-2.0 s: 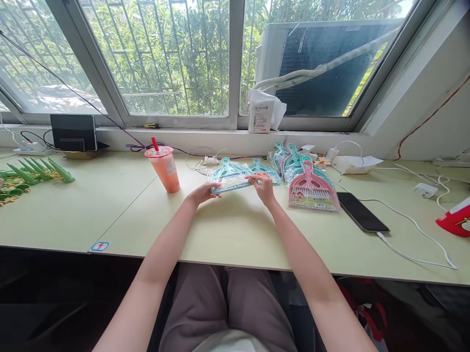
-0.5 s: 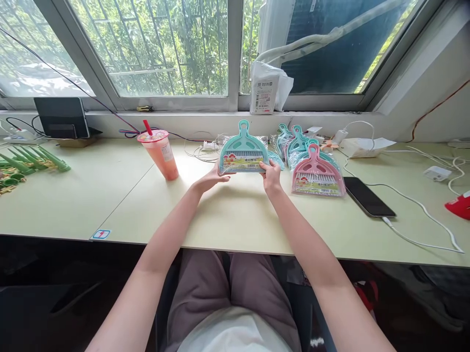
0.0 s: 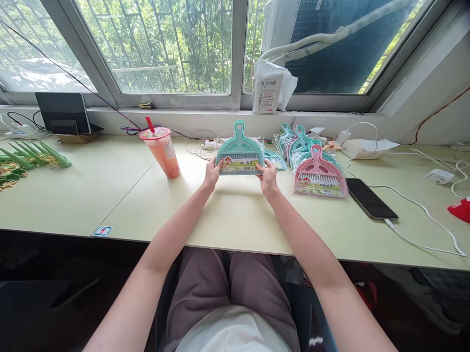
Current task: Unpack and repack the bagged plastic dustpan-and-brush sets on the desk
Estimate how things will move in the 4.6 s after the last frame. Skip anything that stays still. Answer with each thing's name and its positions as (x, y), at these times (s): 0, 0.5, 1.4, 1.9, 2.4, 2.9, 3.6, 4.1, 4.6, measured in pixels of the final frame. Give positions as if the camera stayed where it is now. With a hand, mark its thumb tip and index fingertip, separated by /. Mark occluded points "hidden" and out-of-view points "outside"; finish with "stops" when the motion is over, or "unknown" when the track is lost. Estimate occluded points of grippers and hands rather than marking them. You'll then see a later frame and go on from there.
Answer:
bagged teal dustpan-and-brush set: (239, 154) (239, 155) (241, 155) (239, 156) (234, 160) (210, 162) (216, 162) (212, 162) (213, 161)
teal plastic dustpan: (273, 158) (273, 158) (273, 158) (273, 158) (273, 158) (273, 158) (273, 158) (251, 160) (251, 164)
small teal hand brush: (273, 158) (273, 158) (273, 158) (273, 158) (273, 158) (273, 158) (273, 158) (252, 159) (252, 163)
colorful paper label card: hidden hidden hidden hidden (266, 163) (266, 163) (266, 163) (265, 171) (265, 174)
clear plastic bag: (274, 159) (274, 159) (274, 159) (274, 159) (274, 159) (274, 159) (274, 159) (254, 161) (253, 165)
left hand: (226, 157)/(226, 158) (223, 159)/(223, 157) (234, 165)/(224, 156) (227, 160)/(222, 158) (222, 163)/(218, 160) (198, 167)/(193, 163) (206, 157)/(207, 154) (216, 169)/(220, 171) (216, 172)/(224, 172)
right hand: (255, 163)/(258, 160) (254, 164)/(256, 160) (248, 163)/(257, 160) (251, 163)/(254, 163) (250, 169)/(249, 170) (266, 172)/(265, 160) (251, 167)/(242, 161) (248, 175)/(243, 166) (239, 180)/(238, 176)

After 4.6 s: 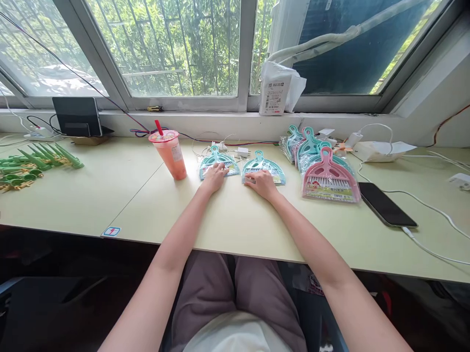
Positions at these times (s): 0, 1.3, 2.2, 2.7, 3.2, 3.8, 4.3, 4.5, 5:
teal plastic dustpan: (263, 169) (249, 157) (238, 157) (245, 163) (267, 158) (274, 157) (271, 161) (270, 160) (267, 163)
small teal hand brush: (262, 167) (248, 156) (237, 156) (245, 162) (268, 155) (274, 155) (271, 159) (271, 158) (267, 161)
colorful paper label card: (274, 178) (257, 169) (247, 174) (253, 174) (270, 167) (274, 167) (272, 168) stops
clear plastic bag: (263, 169) (249, 157) (235, 155) (236, 155) (224, 149) (224, 158) (225, 168) (222, 159) (220, 178)
right hand: (246, 182)/(244, 178) (235, 188)/(227, 187) (254, 165)/(258, 165) (253, 166)/(258, 165) (273, 160)/(277, 161) (278, 161)/(283, 164) stops

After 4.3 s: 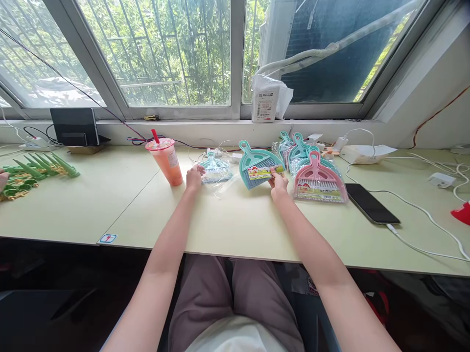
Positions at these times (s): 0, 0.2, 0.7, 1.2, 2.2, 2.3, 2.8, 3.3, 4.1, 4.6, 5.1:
teal plastic dustpan: (259, 165) (259, 165) (257, 167) (257, 168) (257, 167) (256, 167) (244, 165) (224, 159) (249, 166) (236, 160) (235, 173)
small teal hand brush: (259, 163) (259, 163) (257, 165) (257, 166) (257, 165) (256, 165) (244, 163) (224, 160) (251, 164) (245, 173) (273, 169)
colorful paper label card: (264, 172) (264, 172) (263, 174) (263, 174) (262, 173) (262, 173) (252, 172) (260, 184) (276, 181) stops
clear plastic bag: (217, 173) (214, 165) (213, 182) (214, 187) (211, 177) (196, 175) stops
left hand: (201, 166)/(204, 170) (199, 163)/(201, 163) (200, 168)/(201, 162) (217, 181)/(219, 177) (217, 171)/(214, 162) (219, 169)/(215, 158) (233, 166)/(233, 164) (211, 157)/(215, 157) (241, 182)/(242, 168) (226, 169)/(226, 157) (220, 164)/(222, 165)
right hand: (269, 167)/(274, 170) (270, 167)/(274, 170) (267, 167)/(272, 170) (268, 167)/(272, 170) (268, 168)/(272, 170) (268, 169)/(271, 169) (255, 165)/(259, 167) (272, 173)/(266, 167) (243, 170)/(247, 164) (243, 169)/(243, 165) (272, 155)/(273, 160)

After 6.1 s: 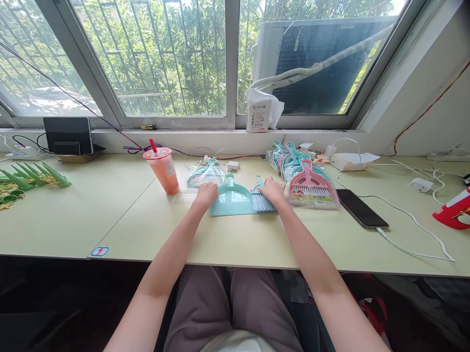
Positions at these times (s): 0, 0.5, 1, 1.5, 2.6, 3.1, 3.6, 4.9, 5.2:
teal plastic dustpan: (232, 199) (231, 199) (220, 174) (222, 175) (241, 201) (240, 202) (240, 201) (218, 172) (226, 174)
small teal hand brush: (261, 198) (262, 199) (254, 199) (241, 192) (241, 199) (240, 200) (240, 199) (218, 172) (226, 174)
colorful paper label card: (275, 187) (275, 187) (275, 187) (275, 187) (275, 187) (275, 187) (275, 187) (252, 183) (261, 185)
left hand: (214, 190)/(213, 194) (219, 188)/(217, 187) (198, 171)/(201, 168) (212, 169)/(214, 166) (239, 184)/(237, 186) (239, 187)/(235, 188) (239, 185)/(236, 187) (209, 170)/(205, 169) (219, 173)/(215, 171)
right hand: (261, 188)/(266, 182) (270, 188)/(266, 186) (256, 183)/(252, 181) (247, 179)/(245, 176) (239, 183)/(240, 184) (238, 185)/(240, 186) (238, 183)/(242, 183) (253, 180)/(249, 185) (264, 172)/(260, 179)

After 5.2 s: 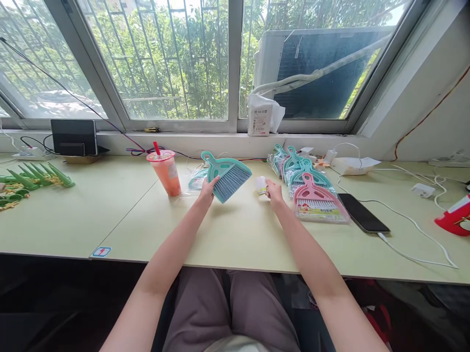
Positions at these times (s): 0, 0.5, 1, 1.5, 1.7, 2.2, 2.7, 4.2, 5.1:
teal plastic dustpan: (227, 177) (224, 175) (221, 172) (220, 171) (222, 172) (234, 176) (244, 173) (239, 184) (233, 187)
small teal hand brush: (227, 177) (225, 176) (221, 170) (220, 169) (221, 170) (234, 174) (244, 171) (237, 182) (232, 186)
colorful paper label card: (262, 188) (244, 169) (237, 170) (231, 175) (232, 176) (242, 182) (252, 178) (247, 181) (241, 187)
clear plastic bag: (194, 186) (194, 186) (194, 186) (194, 186) (194, 186) (194, 186) (205, 185) (213, 180) (217, 178)
left hand: (220, 175)/(216, 173) (224, 176)/(220, 174) (224, 174)/(215, 168) (226, 179)/(212, 168) (225, 179)/(213, 169) (234, 185)/(227, 173) (219, 192)/(214, 179) (207, 174)/(208, 174) (220, 176)/(222, 174)
right hand: (265, 175)/(261, 182) (248, 174)/(246, 173) (234, 185)/(233, 175) (227, 193)/(225, 180) (232, 188)/(242, 172) (240, 184)/(242, 183) (250, 182)/(252, 180) (246, 185)/(247, 181) (242, 190)/(240, 185)

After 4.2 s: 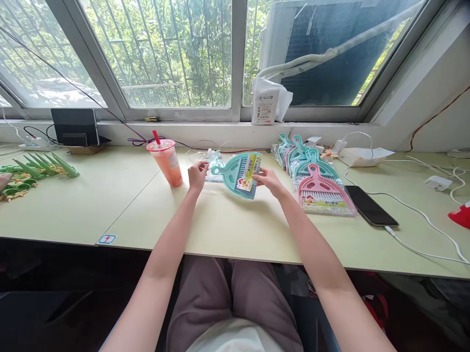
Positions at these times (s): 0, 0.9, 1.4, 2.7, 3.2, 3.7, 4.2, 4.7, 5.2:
teal plastic dustpan: (241, 175) (235, 178) (244, 164) (247, 159) (250, 160) (248, 165) (249, 159) (244, 161) (245, 162)
small teal hand brush: (239, 173) (234, 177) (243, 162) (247, 157) (249, 158) (248, 162) (249, 158) (244, 159) (244, 160)
colorful paper label card: (250, 172) (244, 178) (254, 168) (254, 167) (258, 169) (258, 170) (258, 167) (252, 170) (251, 171)
clear plastic bag: (214, 170) (219, 168) (233, 153) (238, 153) (242, 151) (243, 156) stops
left hand: (209, 165)/(209, 164) (222, 166)/(224, 165) (203, 158)/(188, 152) (232, 168)/(237, 165) (236, 171)/(235, 167) (236, 179)/(234, 175) (240, 186)/(242, 179) (236, 170)/(235, 165) (238, 175)/(232, 167)
right hand: (249, 176)/(250, 172) (244, 181)/(242, 176) (251, 171)/(253, 169) (251, 171)/(260, 168) (254, 173)/(262, 167) (255, 176)/(261, 170) (253, 171)/(260, 166) (248, 172)/(256, 168) (253, 171)/(256, 168)

